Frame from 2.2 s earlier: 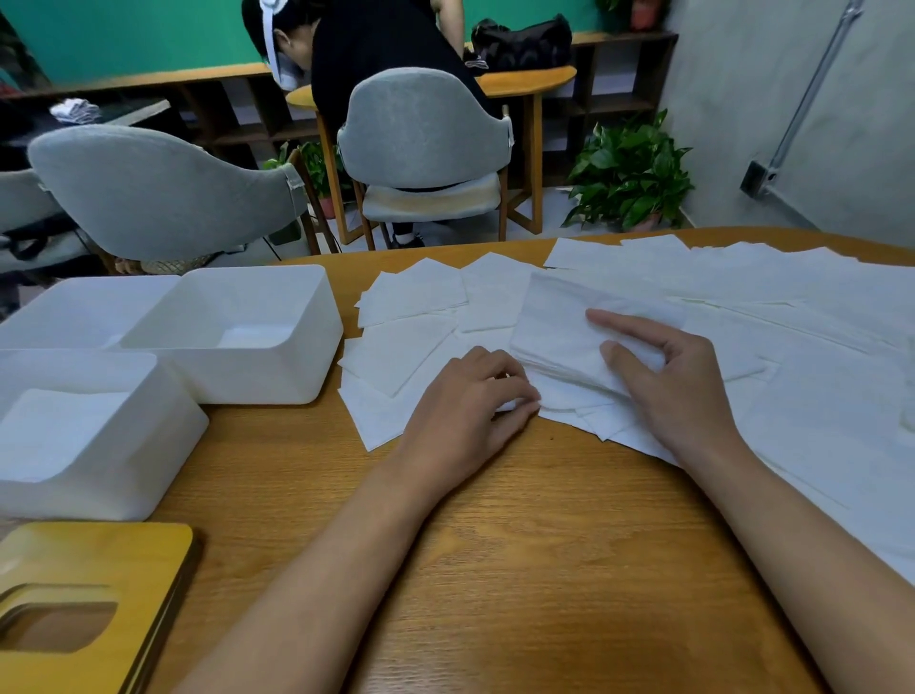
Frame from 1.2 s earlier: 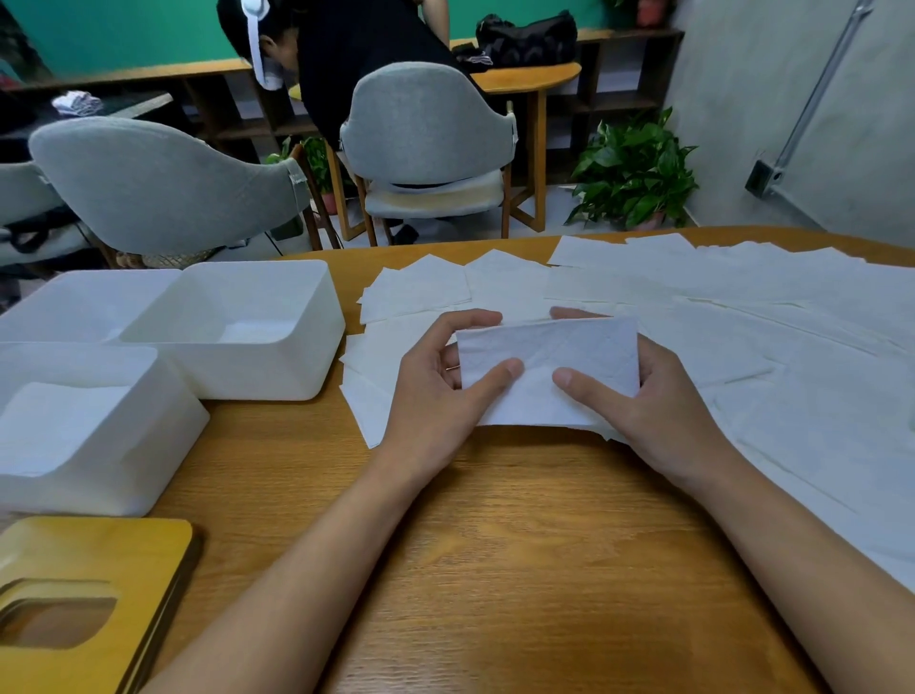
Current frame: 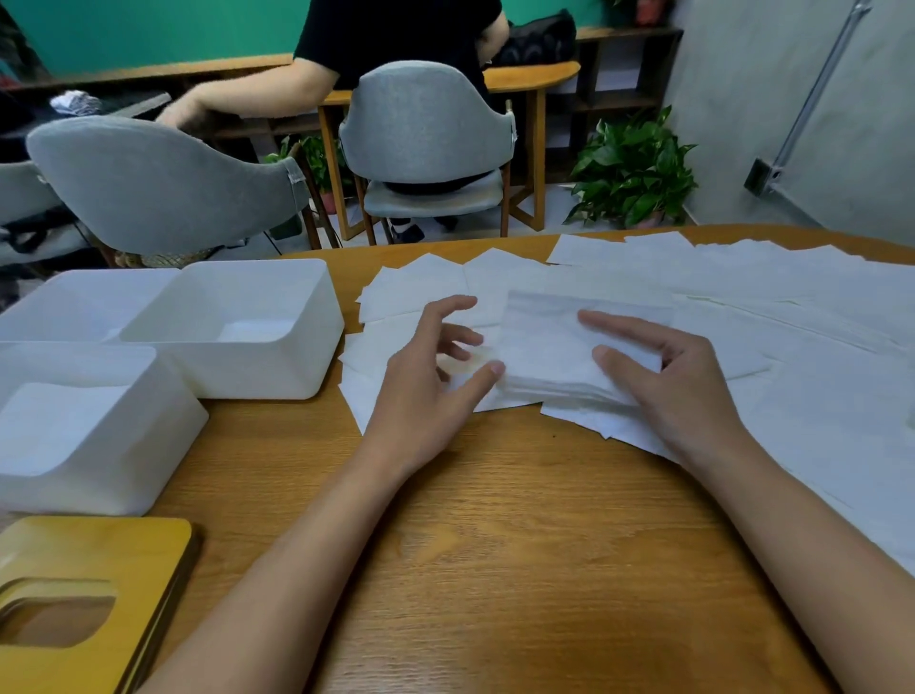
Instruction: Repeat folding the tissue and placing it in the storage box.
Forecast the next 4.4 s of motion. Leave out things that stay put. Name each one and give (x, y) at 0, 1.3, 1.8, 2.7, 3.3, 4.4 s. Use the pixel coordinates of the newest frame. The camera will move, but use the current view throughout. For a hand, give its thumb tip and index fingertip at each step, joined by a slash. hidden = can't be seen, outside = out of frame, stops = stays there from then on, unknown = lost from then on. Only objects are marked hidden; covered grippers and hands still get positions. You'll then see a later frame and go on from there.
stack of white tissues: (583, 346) (575, 353) (528, 395) (541, 388) (581, 346) (550, 364)
left hand: (500, 364)/(477, 307) (498, 355)/(497, 334) (507, 354)/(508, 351) (484, 349)/(483, 334) (474, 379)/(472, 376) (518, 383)/(534, 380)
right hand: (598, 351)/(582, 317) (574, 361)/(570, 337) (530, 396)/(544, 304) (559, 388)/(536, 378) (602, 351)/(577, 331) (558, 401)/(537, 368)

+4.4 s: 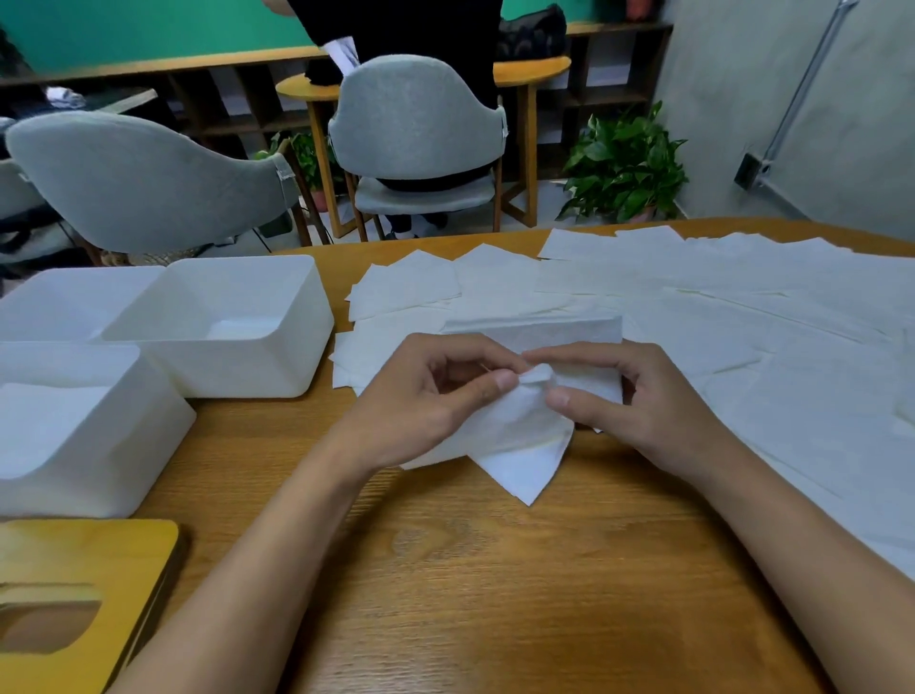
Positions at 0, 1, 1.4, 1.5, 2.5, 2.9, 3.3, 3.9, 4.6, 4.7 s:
stack of white tissues: (540, 358) (526, 383) (528, 381) (534, 380) (571, 333) (540, 369) (524, 389) (533, 380) (526, 373) (525, 372)
left hand: (508, 377)/(525, 374) (502, 337)/(479, 291) (482, 343)/(482, 333) (488, 343)/(481, 324) (488, 384)/(514, 374) (499, 357)/(507, 340) (517, 363)/(508, 326) (490, 338)/(468, 304) (488, 350)/(486, 321) (491, 346)/(489, 322)
right hand: (549, 394)/(528, 362) (546, 368)/(572, 261) (547, 380)/(533, 322) (552, 377)/(528, 359) (580, 342)/(563, 320) (545, 374)/(535, 371) (532, 381)/(536, 291) (552, 358)/(573, 266) (540, 369)/(587, 265) (536, 374)/(583, 268)

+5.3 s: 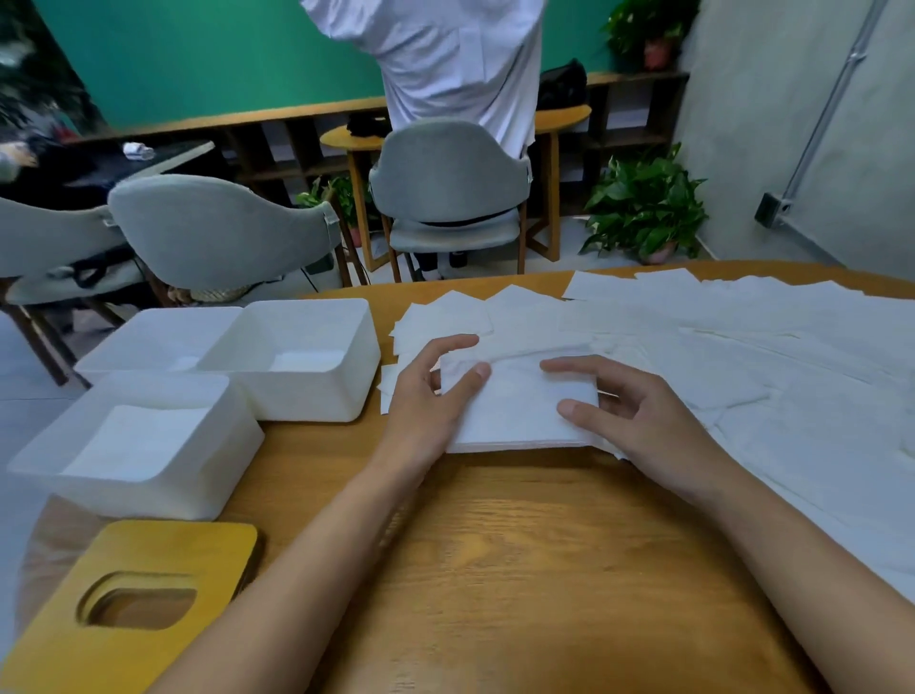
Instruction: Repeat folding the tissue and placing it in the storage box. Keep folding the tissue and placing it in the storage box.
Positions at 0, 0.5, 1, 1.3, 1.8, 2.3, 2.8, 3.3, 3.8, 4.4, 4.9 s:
stack of white tissues: (520, 402) (410, 408) (132, 405) (88, 414) (129, 440) stops
stack of white tissues: hidden hidden hidden hidden hidden hidden hidden (500, 377) (501, 394) (488, 396) (541, 371)
left hand: (484, 353)/(480, 331) (349, 406)/(356, 368) (80, 395)/(88, 365) (53, 404)/(59, 374) (90, 440)/(109, 417) (106, 417)/(126, 377) (340, 386)/(350, 362) (467, 389)/(457, 355) (460, 401)/(465, 379) (459, 381)/(473, 372) (477, 391)/(464, 348)
right hand: (560, 401)/(545, 360) (458, 412)/(448, 362) (201, 416)/(207, 366) (127, 426)/(149, 376) (168, 457)/(188, 423) (160, 420)/(165, 370) (399, 401)/(393, 380) (515, 421)/(500, 383) (541, 409)/(533, 391) (515, 400)/(518, 365) (564, 375)/(546, 357)

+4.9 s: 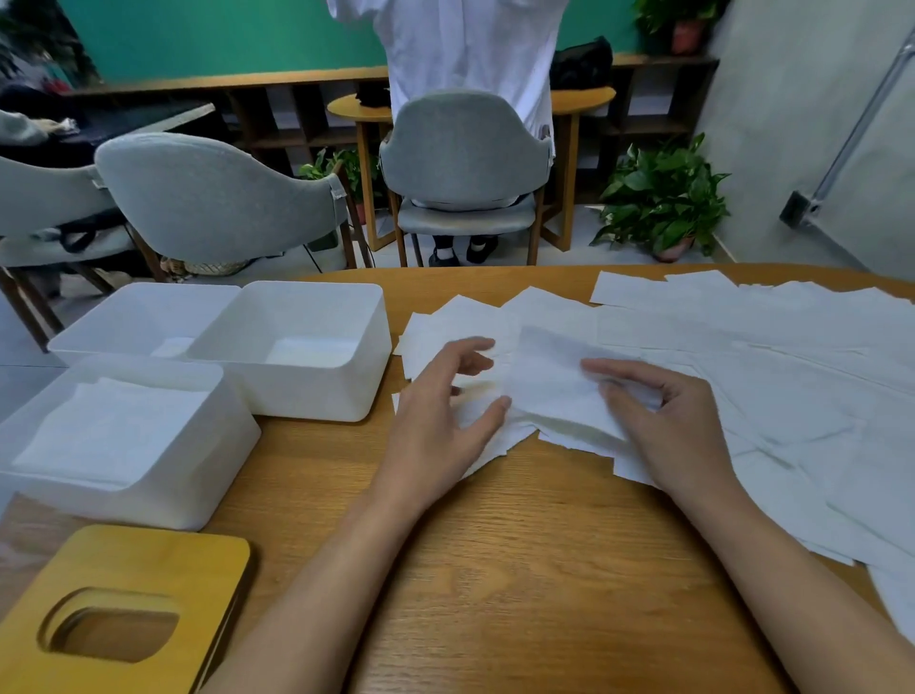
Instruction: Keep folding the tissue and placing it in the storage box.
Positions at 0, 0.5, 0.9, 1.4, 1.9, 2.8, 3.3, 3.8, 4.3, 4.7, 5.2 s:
stack of white tissues: (579, 381) (594, 372) (591, 367) (585, 363) (572, 376) (550, 423) (573, 388) (587, 383) (600, 363) (563, 402) (537, 433)
left hand: (505, 398)/(492, 349) (506, 408)/(515, 397) (514, 416)/(524, 391) (502, 396)/(504, 401) (492, 374)/(497, 370) (522, 381)/(495, 329) (506, 395)/(482, 341) (504, 418)/(496, 391) (496, 398)/(499, 397) (531, 411)/(538, 390) (532, 412)/(525, 357)
right hand: (603, 385)/(585, 365) (608, 384)/(592, 363) (612, 389)/(586, 355) (587, 384)/(583, 354) (572, 399)/(577, 388) (560, 407)/(573, 328) (593, 395)/(575, 376) (610, 389)/(590, 369) (615, 377)/(605, 348) (550, 433)/(546, 413) (544, 427)/(547, 358)

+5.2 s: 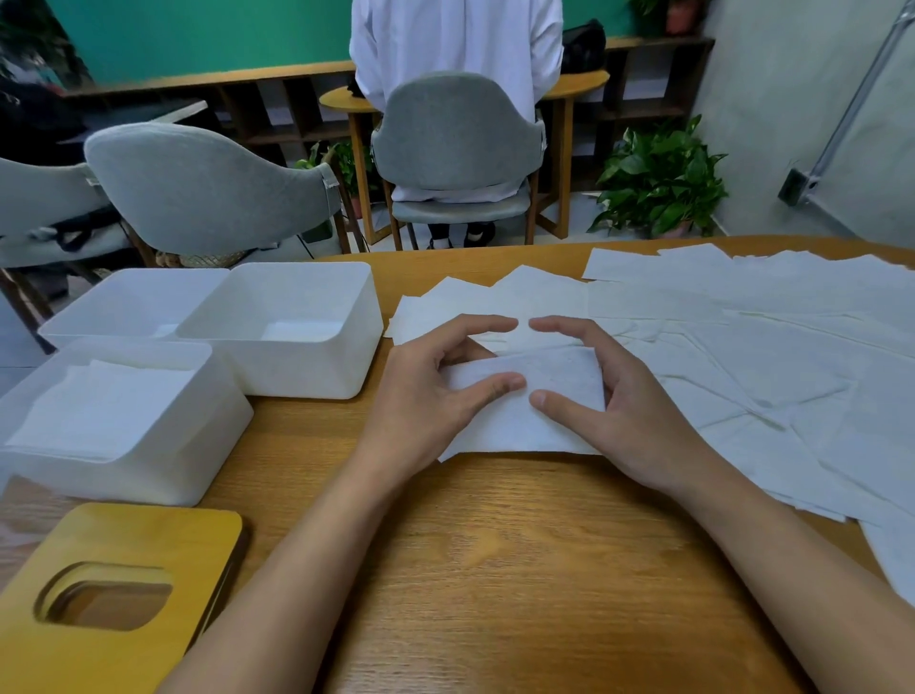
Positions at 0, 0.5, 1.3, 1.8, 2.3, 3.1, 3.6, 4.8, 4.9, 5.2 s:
stack of white tissues: (525, 396) (538, 378) (579, 350) (550, 358) (543, 379) (536, 392) (562, 361) (558, 374) (556, 372) (525, 390)
left hand: (520, 377)/(512, 323) (502, 363)/(489, 317) (482, 390)/(485, 394) (509, 366)/(525, 365) (503, 374)/(501, 360) (505, 363)/(502, 325) (504, 394)/(478, 326) (507, 374)/(514, 378) (513, 373)/(514, 362) (504, 371)/(503, 332)
right hand: (533, 392)/(534, 323) (554, 381)/(562, 307) (595, 358)/(575, 330) (527, 390)/(527, 365) (568, 371)/(557, 353) (551, 376)/(566, 294) (581, 362)/(563, 346) (531, 409)/(530, 379) (542, 389)/(547, 391) (542, 384)/(538, 350)

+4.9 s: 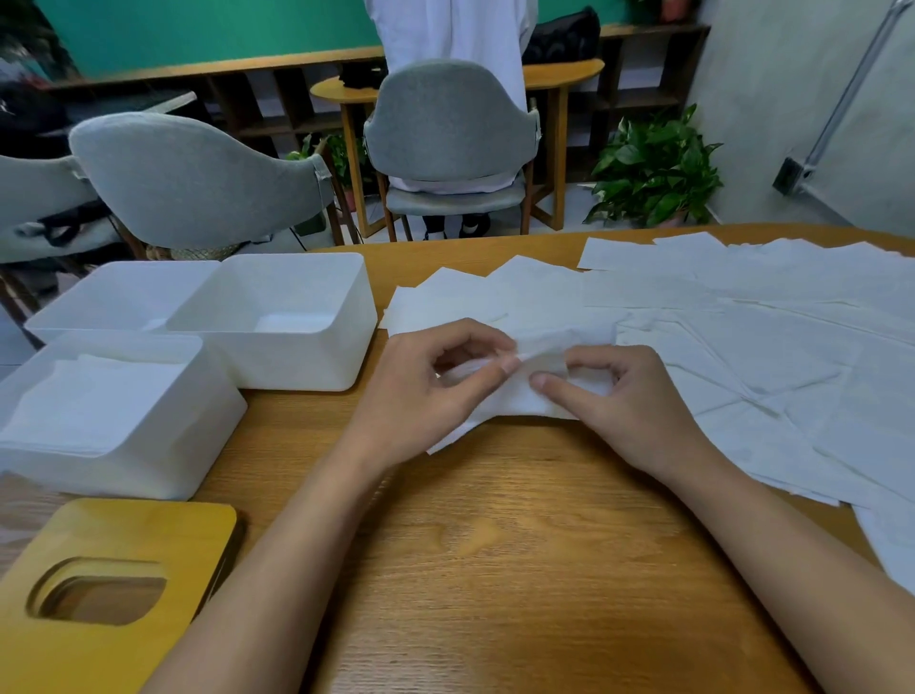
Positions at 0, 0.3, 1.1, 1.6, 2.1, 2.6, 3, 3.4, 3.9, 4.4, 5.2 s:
stack of white tissues: (550, 361) (519, 379) (520, 371) (571, 338) (547, 341) (522, 379) (534, 378) (532, 364) (585, 325) (581, 324) (567, 345)
left hand: (508, 362)/(508, 351) (499, 360)/(498, 321) (488, 350)/(484, 318) (506, 403)/(495, 390) (495, 378)/(505, 376) (496, 352)/(491, 313) (501, 348)/(482, 306) (497, 352)/(470, 300) (504, 385)/(514, 363) (508, 374)/(514, 375) (515, 351)/(492, 283)
right hand: (537, 378)/(542, 380) (537, 373)/(533, 338) (542, 373)/(534, 314) (593, 347)/(577, 310) (564, 347)/(541, 331) (542, 370)/(534, 327) (547, 363)/(564, 276) (555, 368)/(538, 334) (605, 337)/(591, 306) (597, 341)/(582, 309) (575, 337)/(566, 329)

